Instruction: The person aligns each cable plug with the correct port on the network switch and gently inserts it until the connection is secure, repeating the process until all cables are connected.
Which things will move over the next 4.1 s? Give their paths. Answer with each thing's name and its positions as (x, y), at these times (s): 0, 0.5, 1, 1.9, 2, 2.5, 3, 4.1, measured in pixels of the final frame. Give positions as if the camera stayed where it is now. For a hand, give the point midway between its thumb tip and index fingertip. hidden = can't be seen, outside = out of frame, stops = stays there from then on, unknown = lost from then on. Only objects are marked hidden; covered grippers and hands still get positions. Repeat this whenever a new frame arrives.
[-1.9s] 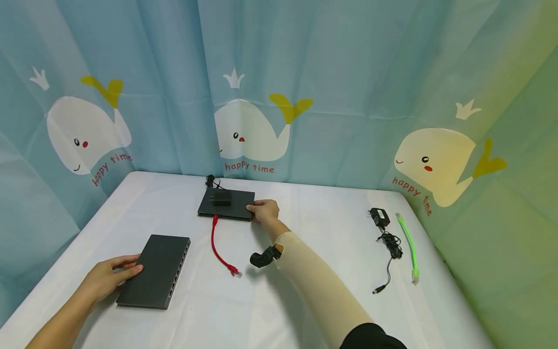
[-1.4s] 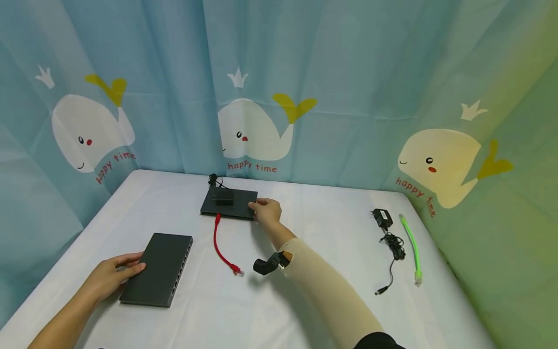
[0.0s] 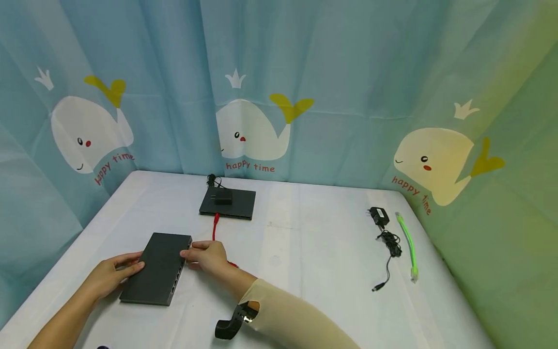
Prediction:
black network switch: (158, 269) (157, 269) (158, 270) (161, 271) (161, 271) (162, 272) (170, 270) (203, 258)
left hand: (153, 258) (154, 257) (154, 257) (155, 258) (155, 258) (157, 258) (164, 256) (199, 248)
right hand: (195, 250) (191, 255) (191, 255) (194, 256) (194, 255) (195, 257) (202, 254) (233, 244)

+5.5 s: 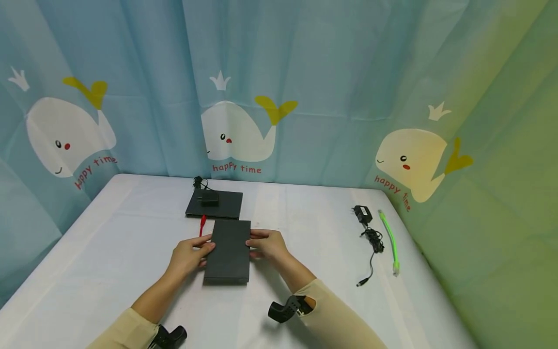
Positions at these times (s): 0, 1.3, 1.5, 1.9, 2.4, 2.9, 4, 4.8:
black network switch: (228, 251) (252, 249) (255, 249) (261, 248) (269, 246) (277, 243) (279, 240) (278, 238)
left hand: (223, 241) (247, 238) (249, 239) (256, 238) (265, 237) (273, 233) (275, 246) (273, 233)
right hand: (257, 238) (280, 238) (282, 238) (288, 238) (296, 236) (304, 233) (305, 219) (312, 224)

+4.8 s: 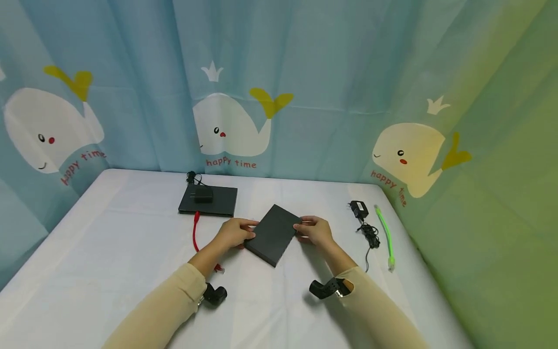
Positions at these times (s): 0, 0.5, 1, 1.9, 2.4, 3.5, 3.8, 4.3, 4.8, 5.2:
black network switch: (274, 235) (274, 234) (273, 234) (274, 234) (275, 233) (276, 232) (276, 225) (278, 216) (280, 208) (281, 206)
left hand: (268, 230) (268, 230) (261, 239) (261, 235) (259, 224) (261, 229) (263, 222) (266, 212) (268, 204) (269, 202)
right hand: (308, 221) (292, 205) (290, 209) (296, 210) (305, 219) (312, 234) (312, 228) (313, 218) (315, 211) (315, 209)

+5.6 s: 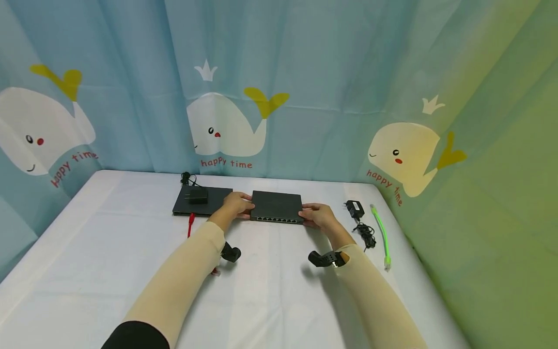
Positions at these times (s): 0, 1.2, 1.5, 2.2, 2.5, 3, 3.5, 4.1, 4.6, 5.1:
black network switch: (276, 207) (262, 204) stops
black switch with red cable and adapter: (202, 202) (189, 199) stops
left hand: (264, 203) (248, 200) stops
right hand: (311, 209) (296, 207) (296, 206) (316, 213) (344, 228) (369, 252) (374, 263) (368, 261) (353, 251) (340, 237)

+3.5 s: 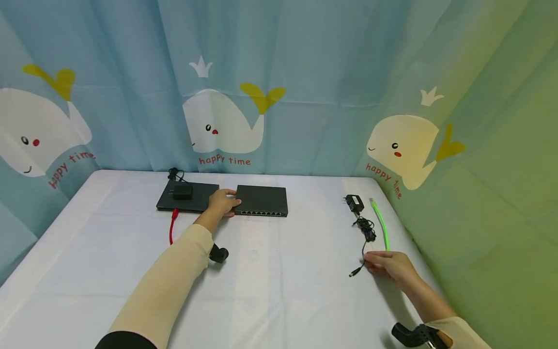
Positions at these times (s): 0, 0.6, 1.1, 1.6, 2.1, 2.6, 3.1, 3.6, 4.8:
black power adapter with cord: (363, 226) (362, 225) (360, 224) (356, 222) (348, 216) (345, 215) (345, 214) (343, 215) (340, 219)
right hand: (374, 257) (368, 256) (353, 245) (340, 232) (328, 223) (325, 221) (316, 217) (307, 224) (304, 222)

